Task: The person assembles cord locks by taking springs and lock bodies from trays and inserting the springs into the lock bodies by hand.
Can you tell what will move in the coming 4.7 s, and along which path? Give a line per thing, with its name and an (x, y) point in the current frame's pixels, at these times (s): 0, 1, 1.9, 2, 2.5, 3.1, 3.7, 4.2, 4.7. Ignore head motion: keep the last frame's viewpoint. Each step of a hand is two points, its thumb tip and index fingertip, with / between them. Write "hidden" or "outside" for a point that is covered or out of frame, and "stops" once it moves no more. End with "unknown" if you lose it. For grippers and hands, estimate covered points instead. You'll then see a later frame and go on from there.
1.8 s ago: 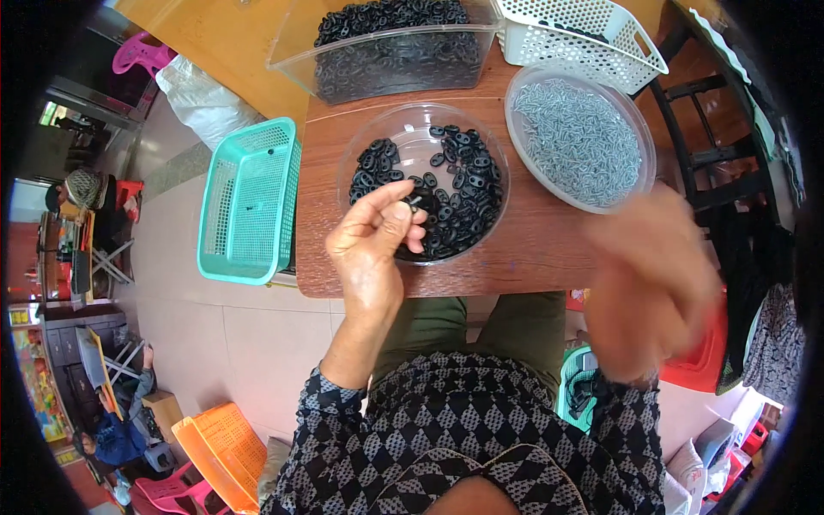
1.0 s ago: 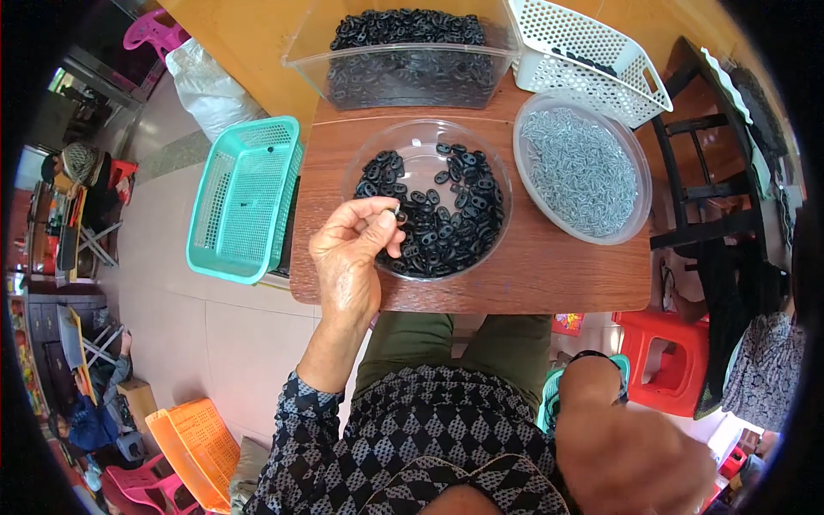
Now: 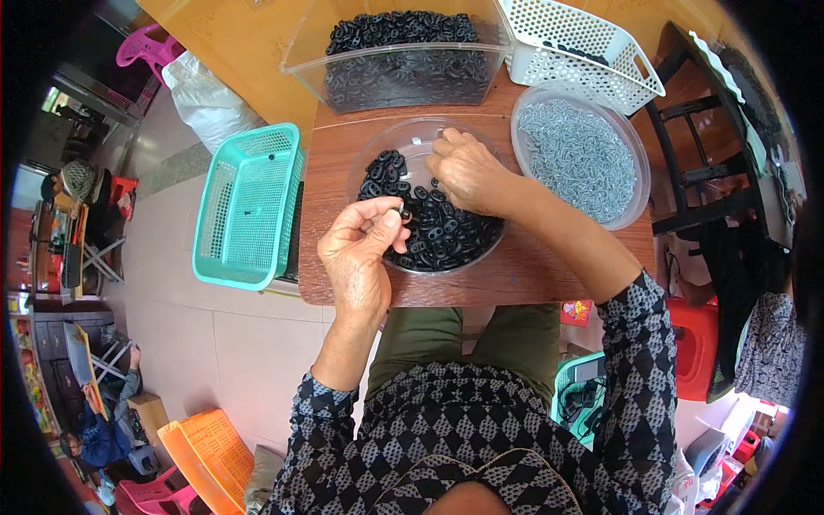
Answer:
black cord lock piece: (409, 216) (424, 214) (438, 223) (442, 226) (462, 247) (462, 247) (458, 246) (456, 243) (451, 242)
black oval cord lock body: hidden (440, 214) (452, 213) (458, 216) (468, 215) (466, 221) (460, 226) (454, 230) (449, 231)
small silver spring: (405, 209) (420, 207) (434, 214) (440, 217) (459, 234) (461, 235) (456, 236) hidden hidden
right hand: (444, 182)/(442, 172) (455, 211)/(449, 215) (458, 228)/(454, 203) (463, 227)/(459, 206) (478, 217)/(469, 205) (475, 218)/(463, 211) (469, 225)/(457, 218) (463, 227)/(459, 221) (460, 231)/(455, 225)

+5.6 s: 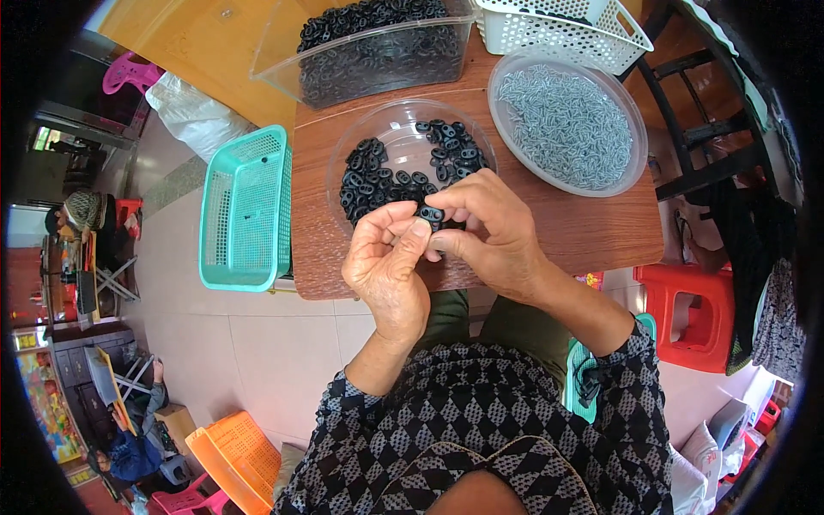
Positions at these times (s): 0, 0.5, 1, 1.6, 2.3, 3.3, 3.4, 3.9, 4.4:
black cord lock piece: (434, 224) (437, 224) (440, 227) (437, 229) (439, 233) (466, 226) (493, 200) (550, 124) (478, 203)
black oval cord lock body: (431, 214) (437, 213) (440, 218) (436, 221) (439, 226) (466, 222) (493, 196) (550, 119) (478, 200)
left hand: (421, 222)/(406, 209) (427, 223)/(421, 197) (429, 231)/(425, 205) (423, 232)/(419, 207) (429, 243)/(420, 214) (421, 234)/(421, 214) (395, 212)/(395, 196) (411, 170)/(412, 160) (485, 220)/(475, 186)
right hand: (441, 238)/(440, 209) (447, 237)/(443, 208) (450, 241)/(445, 209) (447, 243)/(442, 210) (447, 246)/(446, 214) (478, 239)/(473, 216) (497, 215)/(492, 190) (560, 126)/(550, 111) (489, 207)/(485, 199)

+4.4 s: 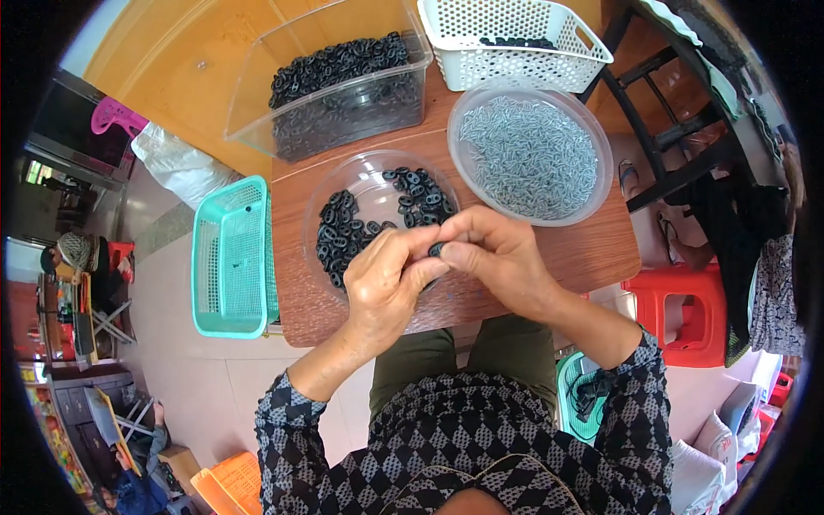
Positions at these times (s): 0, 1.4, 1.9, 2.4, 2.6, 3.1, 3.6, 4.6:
black cord lock piece: hidden hidden hidden (417, 250) (413, 253) (415, 264) (403, 265) hidden
left hand: (445, 266)/(432, 236) (395, 216)/(402, 205) (410, 250)/(409, 218) (409, 269)/(388, 225) (415, 270)/(400, 243) (413, 275)/(406, 254) (395, 265)/(395, 258) unknown
right hand: (447, 253)/(443, 246) (545, 42)/(548, 34) (449, 229)/(445, 223) (427, 250)/(428, 258) (425, 249)/(424, 255) (426, 266)/(426, 274) (491, 154)/(492, 148) (475, 147)/(478, 145)

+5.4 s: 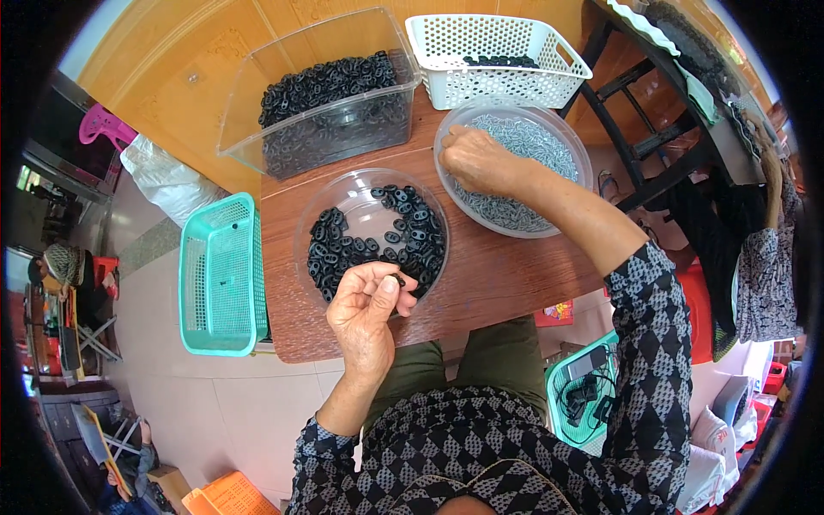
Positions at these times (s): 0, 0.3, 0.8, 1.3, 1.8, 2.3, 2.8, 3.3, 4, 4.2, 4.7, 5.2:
black cord lock piece: (398, 281) (397, 277) (392, 258) (387, 251) (381, 252) (387, 263) (390, 264) (397, 266) (392, 271) (393, 272) stops
small silver spring: hidden hidden hidden hidden (402, 249) (407, 262) (395, 259) (400, 263) (398, 268) (399, 268) hidden hidden
left hand: (391, 280)/(389, 273) (390, 277)/(390, 269) (383, 255)/(385, 250) (373, 249)/(372, 244) (365, 249)/(368, 246) (373, 261)/(376, 258) (378, 264)/(379, 258) (386, 269)/(386, 259) (394, 282)/(384, 259) (396, 284)/(385, 261) (394, 286)/(387, 264) (392, 286)/(387, 269)
right hand: (458, 167)/(459, 164) (457, 172)/(463, 169) (447, 209)/(450, 206) (410, 248)/(417, 245) (407, 254)/(412, 249) (415, 267)/(419, 259) (411, 267)/(409, 260) (413, 266)/(410, 259) (410, 266)/(408, 261) (411, 269)/(407, 265) (408, 273)/(409, 268) (409, 277)/(411, 273)

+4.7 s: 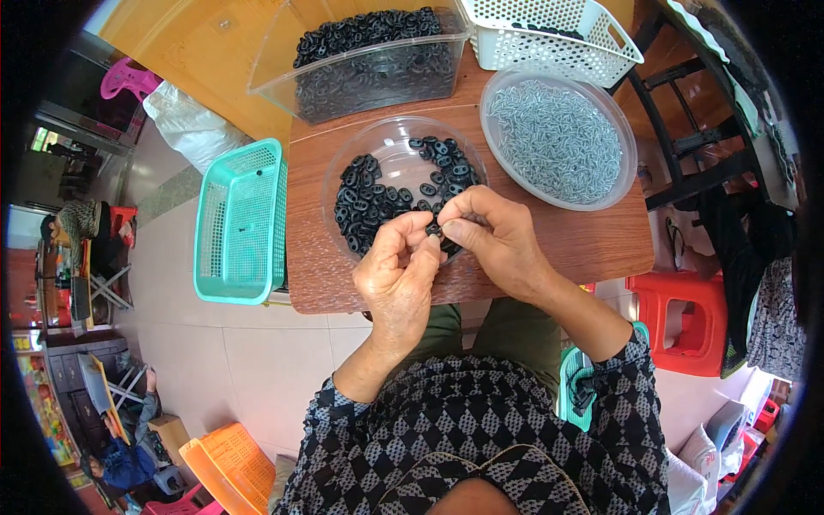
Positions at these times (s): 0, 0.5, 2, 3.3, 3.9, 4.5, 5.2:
black cord lock piece: (433, 229) (434, 233) (422, 222) (391, 224) (398, 224) (399, 221) (401, 218)
small silver spring: hidden hidden (427, 220) (397, 218) (398, 214) stops
black oval cord lock body: hidden hidden hidden hidden (423, 185) (426, 195) (412, 207)
left hand: (432, 242)/(427, 218) (428, 243)/(426, 223) (417, 228)/(411, 208) (388, 228)/(386, 209) (387, 221)/(390, 207) unknown
right hand: (448, 230)/(450, 225) (449, 235)/(452, 230) (438, 215)/(437, 219) (433, 178)/(427, 169) (423, 182)/(423, 182) (426, 186)/(419, 186) (423, 207)/(418, 196)

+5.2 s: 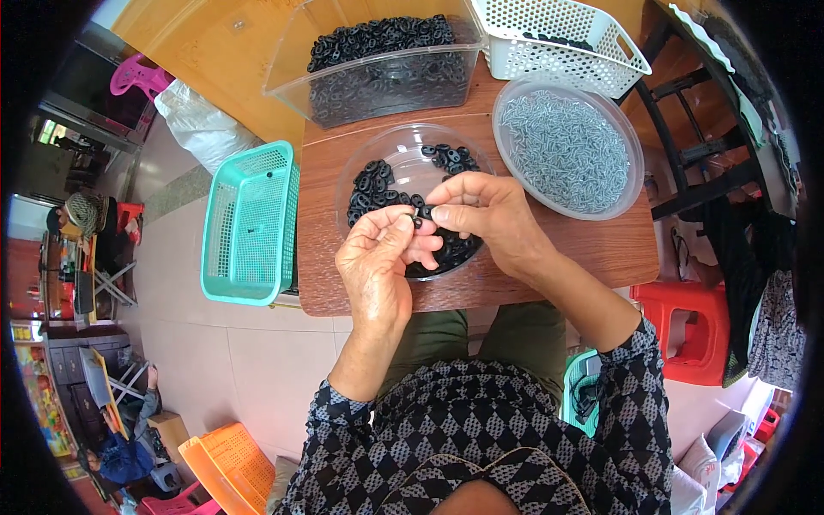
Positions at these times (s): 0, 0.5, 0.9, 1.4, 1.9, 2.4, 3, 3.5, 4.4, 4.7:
black cord lock piece: (416, 223) (423, 232) (420, 233) (418, 232) (418, 228) (420, 229) (427, 233) (425, 241) (433, 254) (499, 188)
black oval cord lock body: (427, 212) (434, 198) (423, 206) (418, 213) (417, 218) (417, 220) (427, 222) (424, 234) (432, 250) (499, 184)
left hand: (401, 219)/(406, 213) (409, 224)/(411, 220) (407, 225)/(406, 223) (406, 225)/(404, 226) (408, 228)/(404, 224) (406, 230)/(397, 218) (413, 232)/(407, 207) (414, 247)/(407, 219) (417, 264)/(411, 239) (405, 223)/(404, 207)
right hand: (438, 212)/(433, 202) (444, 199)/(438, 194) (432, 202)/(429, 199) (426, 210)/(425, 205) (430, 216)/(426, 213) (425, 236)/(422, 220) (433, 247)/(434, 218) (432, 257)/(433, 225) (440, 262)/(442, 240) (511, 199)/(507, 171)

